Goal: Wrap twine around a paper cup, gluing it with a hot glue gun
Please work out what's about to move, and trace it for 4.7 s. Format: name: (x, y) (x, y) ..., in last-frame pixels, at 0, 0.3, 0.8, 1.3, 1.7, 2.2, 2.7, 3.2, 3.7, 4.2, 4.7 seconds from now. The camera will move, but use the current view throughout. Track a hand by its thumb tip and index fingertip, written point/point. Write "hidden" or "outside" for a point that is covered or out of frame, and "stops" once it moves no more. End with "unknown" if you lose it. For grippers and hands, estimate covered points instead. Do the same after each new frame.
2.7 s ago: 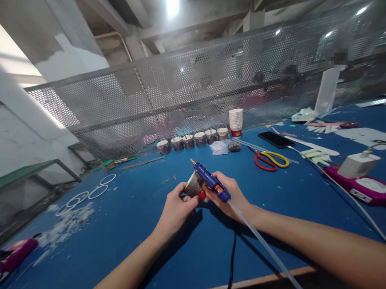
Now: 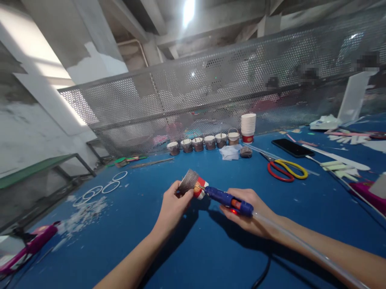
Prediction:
twine-wrapped red paper cup: (194, 185) (193, 184) (179, 182) stops
blue hot glue gun: (229, 201) (227, 198) (222, 197) (224, 202) stops
ball of gray twine: (245, 153) (245, 153) (245, 153) (245, 153) (245, 153) (245, 153) (243, 153) (216, 140) (223, 149) (200, 143) (208, 149)
length of gray twine: hidden hidden hidden hidden hidden hidden hidden hidden hidden (202, 128) (179, 125)
left hand: (195, 191)/(189, 193) (191, 186)/(187, 192) (182, 179)/(185, 185) (154, 172)/(159, 168) (138, 181)/(142, 182) (146, 192)/(152, 190) (157, 185)/(164, 181) (201, 158)/(201, 145) (207, 135)/(208, 136) (206, 120)/(208, 120) (150, 102)/(156, 100)
right hand: (222, 207)/(231, 213) (221, 204)/(230, 208) (225, 206)/(230, 200) (233, 188)/(237, 184) (245, 145)/(249, 143) (242, 155)/(243, 150) (241, 156)/(241, 150) (215, 146)/(209, 138) (223, 152)/(221, 147) (197, 148)/(197, 141) (212, 155)/(213, 150)

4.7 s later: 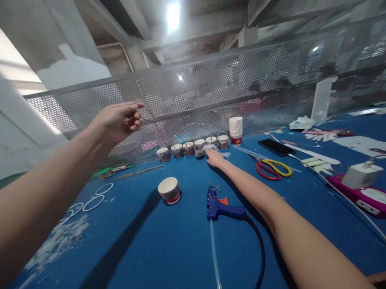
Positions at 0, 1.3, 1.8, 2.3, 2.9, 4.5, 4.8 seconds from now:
ball of gray twine: (200, 153) (202, 154) (228, 155) stops
length of gray twine: (169, 132) (123, 149) (143, 166) (161, 178) (181, 168) (174, 175) (176, 175)
left hand: (137, 110)/(143, 108) (46, 126)/(32, 122) (66, 165)/(59, 164) (131, 165)/(126, 156) (181, 157)/(182, 151) unknown
right hand: (204, 160)/(205, 155) (206, 157)/(206, 153) (215, 152)/(216, 148) (210, 150)/(210, 153) (181, 152)/(180, 155) (230, 145)/(229, 144) (247, 159)/(247, 159)

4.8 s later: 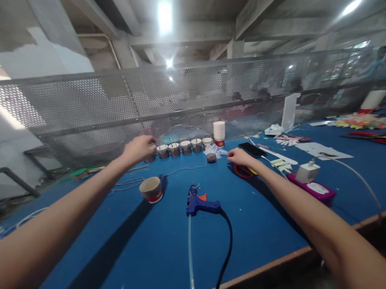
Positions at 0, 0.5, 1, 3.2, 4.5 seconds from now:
red and yellow scissors: (244, 170) (248, 166) (245, 165) (213, 162) (245, 171)
length of gray twine: (160, 176) (128, 182) (125, 184) (171, 170) (156, 172)
left hand: (154, 147)/(154, 145) (206, 160)/(205, 161) (209, 159)/(209, 160) (174, 146)/(177, 140) (138, 151)/(139, 156)
right hand: (228, 161)/(227, 162) (235, 165)/(236, 160) (234, 166)/(235, 162) (206, 151)/(206, 161) unknown

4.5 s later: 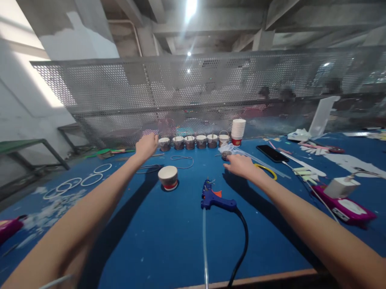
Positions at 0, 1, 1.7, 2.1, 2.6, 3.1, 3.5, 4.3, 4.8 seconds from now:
length of gray twine: (172, 161) (160, 169) (145, 169) (148, 172) (151, 171) (155, 170) (153, 173) (151, 155) (164, 156)
left hand: (157, 138)/(158, 143) (148, 169)/(152, 166) (165, 172)/(166, 167) (192, 209)/(195, 205) (189, 201)/(191, 199) (187, 206)/(189, 207) (185, 203)/(187, 205) (154, 159)/(156, 156) (149, 169)/(152, 173)

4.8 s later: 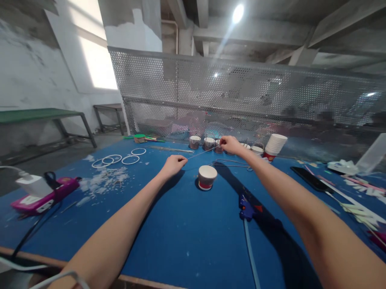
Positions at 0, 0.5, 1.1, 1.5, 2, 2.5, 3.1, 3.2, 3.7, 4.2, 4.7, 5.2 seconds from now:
twine-wrapped red paper cup: (207, 177) (207, 177) (207, 177) (210, 174) (205, 174) (212, 174) (199, 164) (197, 164) (202, 166) (208, 169) (217, 180) (220, 183)
blue hot glue gun: (250, 209) (250, 209) (250, 209) (250, 209) (250, 209) (250, 209) (250, 209) (250, 209) (245, 202) (286, 181) (254, 195) (249, 206)
length of gray twine: (203, 152) (194, 162) (217, 158) (234, 167) (237, 165) (223, 168) (240, 169) stops
left hand: (187, 161)/(188, 166) (192, 162)/(195, 166) (192, 159)/(194, 161) (214, 181)/(213, 177) (198, 173)/(204, 166) (210, 177)/(212, 169) (201, 167)/(199, 162) (199, 166)/(197, 161) (202, 170)/(201, 166) (209, 174)/(207, 169) (218, 184)/(216, 178) (221, 190)/(220, 183)
right hand: (219, 147)/(217, 146) (191, 156)/(184, 160) (218, 147)/(218, 149) (239, 152)/(237, 149) (231, 160)/(228, 159) (224, 170)/(217, 170) (257, 137)/(251, 135) (269, 136)/(260, 135) (259, 218)/(251, 208) (283, 188)/(274, 184) (248, 203)/(251, 203) (242, 210)/(242, 212)

